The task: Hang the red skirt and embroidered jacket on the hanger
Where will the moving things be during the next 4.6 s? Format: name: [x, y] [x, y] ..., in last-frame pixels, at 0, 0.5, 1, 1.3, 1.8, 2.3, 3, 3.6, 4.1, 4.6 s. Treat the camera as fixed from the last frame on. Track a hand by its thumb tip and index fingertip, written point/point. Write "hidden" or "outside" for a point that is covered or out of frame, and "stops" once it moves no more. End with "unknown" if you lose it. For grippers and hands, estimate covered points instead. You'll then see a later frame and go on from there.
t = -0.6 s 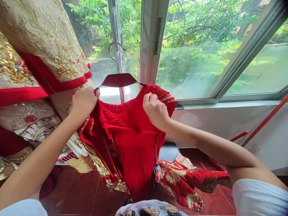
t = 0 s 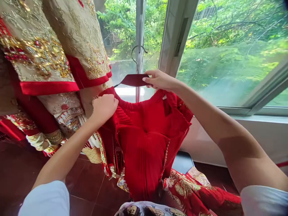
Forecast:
dark red hanger with metal hook: [135, 80] [135, 79] [129, 77] [129, 78] [134, 78] [136, 79] [132, 79] [137, 80] stops
red jacket with gold embroidery: [143, 141] [143, 138] [144, 132] [144, 135] [146, 136] [145, 133] [141, 133] [140, 134] [143, 132] [145, 134]
left hand: [114, 99]/[112, 104] [134, 90]/[127, 96] [157, 85]/[158, 86] [156, 83]/[155, 86] [161, 79]/[160, 82] [157, 79]/[158, 80] [157, 82]/[161, 82] [119, 100]/[110, 104] [98, 60]/[91, 65] [118, 89]/[117, 96]
right hand: [142, 79]/[141, 82] [143, 80]/[142, 82] [182, 97]/[176, 95] [189, 88]/[187, 91] [202, 74]/[201, 78] [175, 82]/[168, 82] [170, 92]/[167, 85] [139, 81]/[143, 84] stops

